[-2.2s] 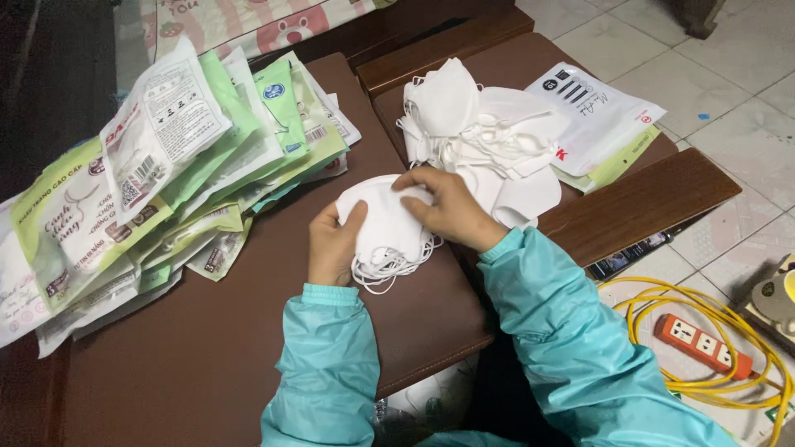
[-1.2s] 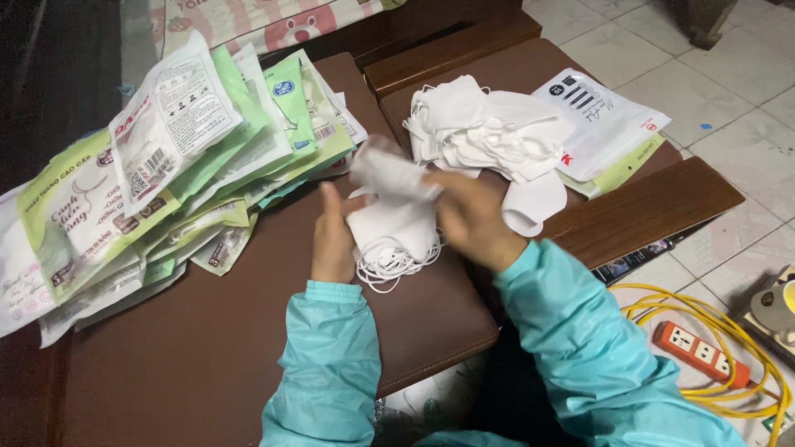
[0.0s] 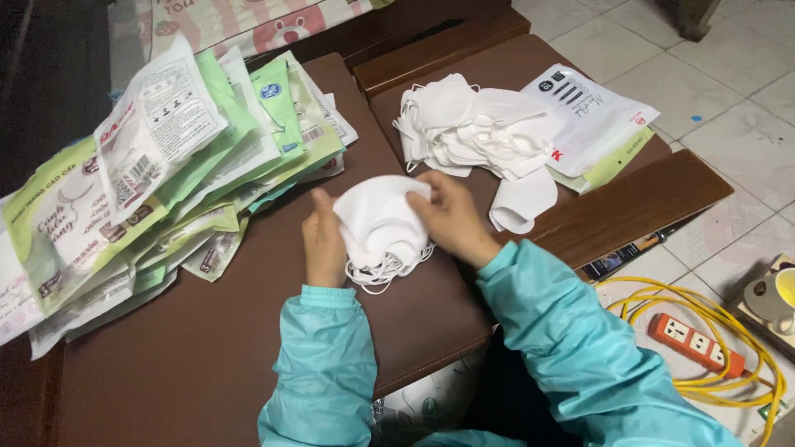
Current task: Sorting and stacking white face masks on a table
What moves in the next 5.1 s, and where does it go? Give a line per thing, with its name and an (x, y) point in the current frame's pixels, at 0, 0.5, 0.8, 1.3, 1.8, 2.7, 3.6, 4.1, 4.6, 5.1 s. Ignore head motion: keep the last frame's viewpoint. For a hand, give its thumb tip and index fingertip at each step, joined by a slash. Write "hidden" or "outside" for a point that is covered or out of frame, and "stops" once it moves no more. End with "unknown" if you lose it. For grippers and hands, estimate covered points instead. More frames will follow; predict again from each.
stack of white face masks: (386, 236) (390, 228) (388, 229) (380, 232) (385, 229) (379, 222) (386, 223) (387, 222) (388, 219) (390, 226)
loose bunch of white face masks: (481, 137) (481, 137) (481, 137) (481, 137) (469, 135) (459, 127) (483, 181) (480, 200) stops
white face mask: (523, 200) (517, 204) (515, 202) (419, 239) (389, 218) (391, 207) (385, 211) (386, 212) (384, 209) hidden
white face mask: hidden hidden hidden hidden hidden hidden (485, 177) (477, 182) (473, 184) (400, 203)
left hand: (320, 198)/(351, 214) (353, 206)/(352, 179) (352, 218)/(368, 204) (340, 195)/(366, 200) (366, 212)/(360, 209) (366, 204)/(359, 201) (367, 205)/(363, 204) (366, 202)/(362, 200) (362, 201)/(355, 200) (351, 189)/(367, 197)
right hand: (410, 191)/(413, 179) (543, 218)/(521, 184) (539, 192)/(528, 185) (435, 199)/(431, 188) (439, 147)/(436, 124) (487, 150)/(486, 145) (507, 169)/(519, 148) (503, 185)/(511, 168) (502, 159)/(498, 151) (424, 171)/(422, 160)

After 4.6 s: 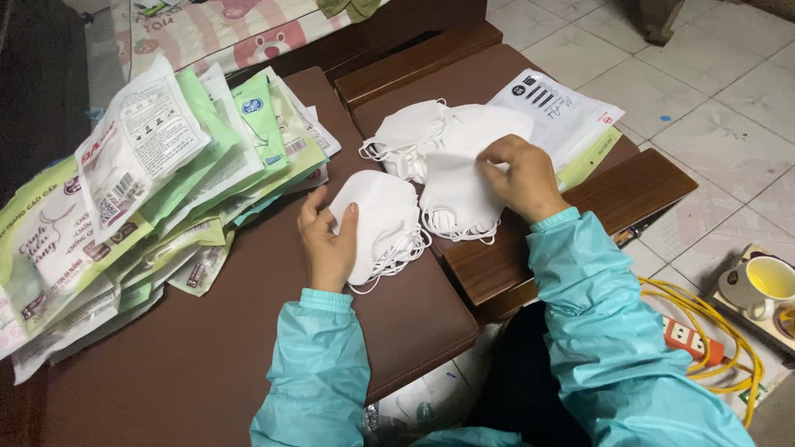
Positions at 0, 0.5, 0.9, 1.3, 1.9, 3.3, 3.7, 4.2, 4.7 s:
white face mask: (460, 189) (390, 210) (375, 211) (374, 214) (368, 214) hidden hidden hidden hidden
white face mask: hidden hidden (460, 193) (458, 192) (433, 146) (377, 221) hidden hidden hidden
white face mask: hidden hidden hidden hidden hidden (463, 184) (396, 196) (382, 213) (404, 166)
left hand: (352, 210)/(346, 209) (341, 198)/(357, 205) (352, 207)/(349, 203) (350, 208)/(348, 208) (342, 214)/(300, 182) (348, 220)/(355, 206) stops
right hand: (486, 164)/(482, 157) (412, 178)/(410, 168) (469, 193)/(476, 165) (474, 191)/(482, 170) (458, 137)/(458, 127) (487, 165)/(495, 153) (422, 172)/(431, 160) (398, 186)/(400, 178) (435, 149)/(439, 140)

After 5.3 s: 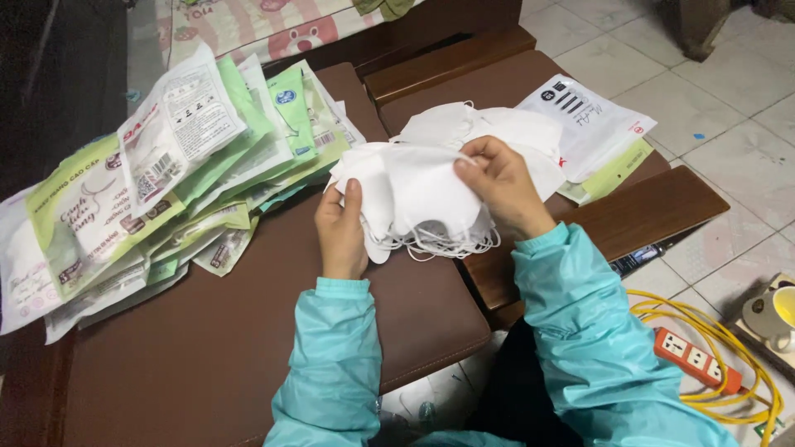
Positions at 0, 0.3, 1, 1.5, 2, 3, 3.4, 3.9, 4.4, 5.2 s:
stack of white face masks: (379, 201) (383, 213) (375, 222) (378, 231) (373, 230) (370, 235) (371, 232) (374, 241) (384, 236) (381, 232)
white face mask: (430, 189) (390, 209) (373, 212) hidden hidden hidden hidden hidden hidden hidden
white face mask: hidden hidden (456, 202) (393, 217) (374, 218) hidden hidden hidden hidden hidden
white face mask: hidden hidden hidden hidden (448, 202) (376, 224) (374, 221) hidden hidden hidden
white face mask: hidden hidden hidden hidden hidden hidden (448, 207) (412, 188) (391, 218) (386, 216)
left hand: (353, 178)/(360, 177) (353, 188)/(359, 185) (350, 205)/(346, 192) (337, 195)/(351, 198) (347, 201)/(345, 201) (350, 205)/(347, 211) (349, 204)/(348, 205) (345, 212)/(344, 192) (369, 210)/(355, 189) (363, 215)/(361, 200)
right hand: (454, 163)/(461, 152) (411, 182)/(414, 168) (475, 186)/(476, 173) (418, 182)/(420, 169) (467, 198)/(480, 173) (405, 190)/(404, 172) (472, 200)/(481, 175) (446, 162)/(449, 152) (409, 195)/(409, 179) (460, 204)/(472, 184)

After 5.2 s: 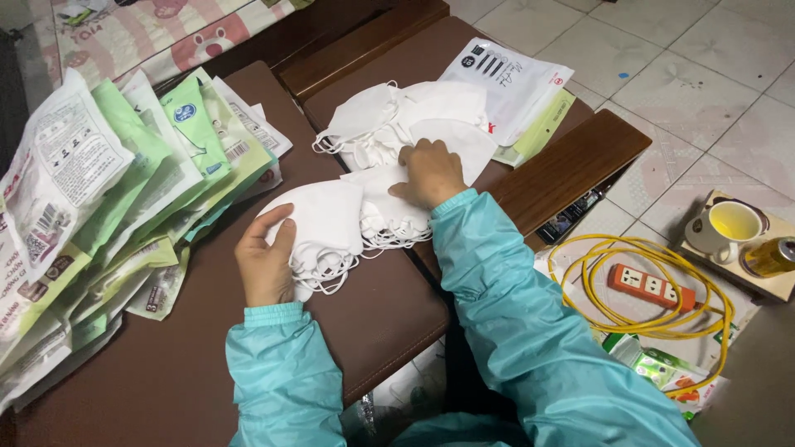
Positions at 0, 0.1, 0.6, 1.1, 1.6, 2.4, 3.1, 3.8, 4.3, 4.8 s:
white face mask: (388, 196) (387, 197) (386, 194) (383, 170) (349, 187) (332, 208) (315, 213) hidden hidden hidden
white face mask: hidden hidden hidden hidden hidden hidden (398, 195) (339, 183) (321, 218) (318, 221)
left hand: (294, 223)/(288, 208) (293, 223)/(288, 208) (296, 224)/(291, 209) (291, 223)/(287, 208) (279, 208)/(289, 201) (280, 205)/(299, 221) (291, 215)/(284, 203) (272, 205)/(291, 207) (296, 211)/(293, 209) (296, 215)/(288, 210)
right hand: (395, 190)/(404, 166) (396, 190)/(404, 161) (396, 183)/(399, 167) (389, 148)/(396, 131) (355, 153)/(362, 143) (333, 189)/(337, 160) (410, 187)/(418, 157) (344, 172)/(355, 155) (402, 179)/(412, 148) (410, 153)/(414, 142)

